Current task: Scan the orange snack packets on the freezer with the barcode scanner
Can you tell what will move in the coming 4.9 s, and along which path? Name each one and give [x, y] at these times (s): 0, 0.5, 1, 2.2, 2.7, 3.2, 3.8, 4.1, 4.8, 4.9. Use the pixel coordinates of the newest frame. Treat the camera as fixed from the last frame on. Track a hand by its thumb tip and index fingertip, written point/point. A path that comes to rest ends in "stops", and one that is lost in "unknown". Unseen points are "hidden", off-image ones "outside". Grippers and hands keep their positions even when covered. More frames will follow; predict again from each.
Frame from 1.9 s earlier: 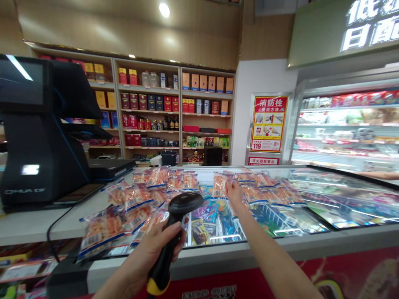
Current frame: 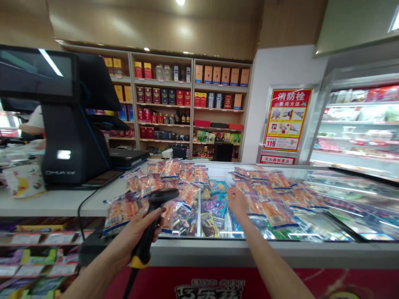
black and yellow barcode scanner: [152, 220] [149, 221] [191, 212] [228, 213] [233, 214] [191, 210] [138, 220] [152, 216] [198, 212] [194, 210]
orange snack packet: [188, 195] [190, 193] hidden [288, 190] [303, 204] [308, 219] stops
orange snack packet: [167, 214] [167, 214] [167, 214] [167, 214] [167, 214] [167, 214] [167, 214] [184, 204] [219, 209] [218, 208]
left hand: [165, 210]/[164, 215] [160, 211]/[161, 219] [201, 205]/[201, 215] [238, 206]/[237, 218] [242, 206]/[241, 216] [200, 201]/[200, 207] [150, 208]/[151, 215] [163, 206]/[164, 208] [207, 203]/[208, 209] [203, 202]/[204, 208]
right hand: [230, 191]/[228, 190] [199, 188]/[198, 195] unknown

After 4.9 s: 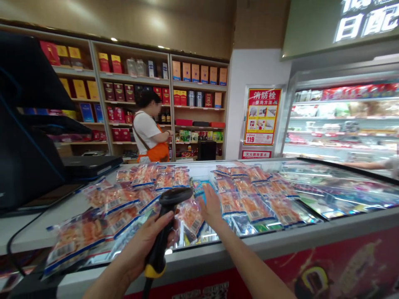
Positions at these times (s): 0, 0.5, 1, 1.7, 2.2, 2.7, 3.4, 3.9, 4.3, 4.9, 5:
black and yellow barcode scanner: [164, 224] [148, 228] [175, 227] [199, 226] [223, 222] [217, 219] [124, 231] [134, 215] [154, 215] [170, 210] [171, 209]
orange snack packet: [192, 217] [188, 217] [218, 180] [235, 176] [288, 189] [301, 201] [295, 203] stops
orange snack packet: [181, 177] [181, 177] [181, 177] [181, 177] [181, 177] [181, 177] [181, 177] [179, 179] [190, 173] [206, 172] [214, 170]
left hand: [174, 213]/[177, 219] [160, 215]/[163, 220] [186, 214]/[186, 225] [209, 217]/[209, 223] [233, 212]/[232, 222] [227, 209]/[226, 218] [138, 213]/[139, 221] [141, 206]/[146, 213] [161, 200]/[163, 209] [179, 198]/[180, 206] [179, 196]/[181, 203]
right hand: [199, 198]/[201, 188] [191, 207]/[195, 208] [225, 176]/[225, 179] [241, 173]/[241, 176] [294, 182]/[295, 184] [279, 198]/[283, 193] [193, 185]/[197, 181] [186, 181]/[188, 184] [199, 176]/[197, 177] [215, 176]/[213, 177] [221, 175]/[220, 176]

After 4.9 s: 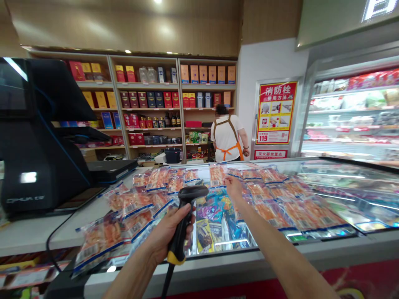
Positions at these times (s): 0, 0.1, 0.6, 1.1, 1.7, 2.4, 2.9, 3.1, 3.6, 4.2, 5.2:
black and yellow barcode scanner: [183, 218] [184, 217] [178, 215] [127, 227] [140, 219] [170, 216] [180, 202] [186, 202] [186, 204] [135, 214] [170, 213]
orange snack packet: [218, 175] [226, 174] [239, 181] stops
orange snack packet: [176, 180] [176, 180] [176, 180] [175, 183] [184, 174] [215, 175] [232, 166] [256, 171] [260, 183] stops
orange snack packet: [191, 175] [191, 175] [191, 175] [191, 175] [191, 175] [191, 175] [191, 175] [191, 175] [191, 175] [189, 177] [211, 174]
left hand: [191, 206]/[193, 214] [192, 204]/[194, 210] [185, 203]/[185, 209] [137, 212]/[139, 220] [147, 205]/[154, 209] [178, 201]/[180, 209] [189, 193]/[189, 199] [194, 193]/[195, 197] [194, 194]/[196, 199] [144, 204]/[144, 211] [177, 201]/[180, 206]
right hand: [227, 179]/[225, 180] [233, 178]/[232, 180] [249, 181]/[249, 181] [177, 182]/[178, 188] [192, 175]/[190, 175] [223, 177]/[221, 177] [242, 171]/[239, 170] [266, 174]/[262, 174] [269, 182]/[271, 179] [188, 184]/[189, 185] [222, 178]/[222, 178]

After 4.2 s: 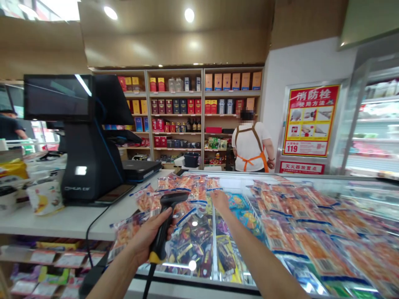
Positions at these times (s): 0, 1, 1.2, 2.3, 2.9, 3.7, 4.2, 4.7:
black and yellow barcode scanner: [165, 221] [202, 227] [210, 232] [240, 230] [185, 233] [116, 237] [179, 240] [217, 254]
orange snack packet: [213, 185] [238, 185] [245, 185] [345, 214] [328, 214] stops
orange snack packet: [198, 193] [198, 193] [198, 193] [198, 193] [198, 193] [175, 200] [228, 192] [277, 208]
left hand: [173, 212]/[173, 218] [210, 215]/[211, 221] [218, 218]/[220, 229] [250, 218]/[251, 225] [196, 220]/[197, 226] [127, 225]/[133, 232] [189, 227]/[193, 228] [226, 239]/[229, 250]
right hand: [212, 193]/[212, 194] [250, 191]/[249, 191] [258, 191]/[256, 191] [354, 221]/[349, 221] [241, 194]/[238, 193] [171, 206]/[172, 212] [239, 196]/[236, 198] [286, 213]/[281, 216]

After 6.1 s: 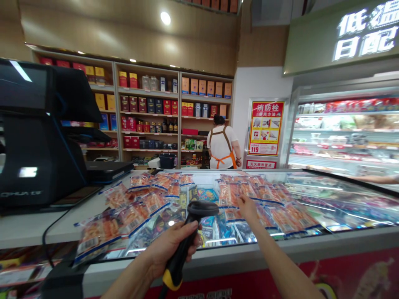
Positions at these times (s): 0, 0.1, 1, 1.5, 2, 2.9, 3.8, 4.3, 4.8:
black and yellow barcode scanner: [185, 238] [184, 238] [163, 230] [172, 221] [177, 227] [205, 216] [246, 192] [255, 188] [247, 187]
orange snack packet: [98, 234] [98, 234] [98, 234] [98, 234] [133, 210] [176, 180] [200, 184] [213, 187] [213, 187]
left hand: [198, 221]/[198, 232] [196, 219]/[196, 229] [172, 214]/[174, 222] unknown
right hand: [239, 198]/[237, 202] [243, 201]/[241, 205] [224, 203]/[227, 196] [176, 203]/[168, 211] [174, 211]/[170, 221] [201, 199]/[198, 210] [243, 183]/[242, 193] [251, 180]/[252, 185] [245, 179]/[244, 185]

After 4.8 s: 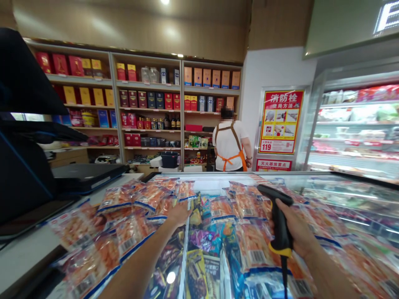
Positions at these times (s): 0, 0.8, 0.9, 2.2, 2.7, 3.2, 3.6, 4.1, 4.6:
black and yellow barcode scanner: [279, 216] [249, 234] [238, 243] [302, 227] [277, 229] [240, 257] [230, 275] outside [272, 257]
orange snack packet: [185, 191] [193, 195] [191, 193] hidden [222, 201] stops
orange snack packet: [132, 233] [132, 233] [132, 233] [132, 233] [132, 233] [137, 226] [137, 222] [163, 204] [193, 214]
left hand: [189, 205]/[187, 201] [184, 195]/[184, 193] [183, 196]/[183, 195] unknown
right hand: [273, 201]/[272, 211] [245, 211]/[240, 228] [235, 218]/[230, 236] [297, 209]/[293, 220] [272, 211]/[268, 226] [234, 232]/[230, 253] [221, 245]/[219, 265] [208, 265]/[202, 276] [264, 232]/[261, 247]

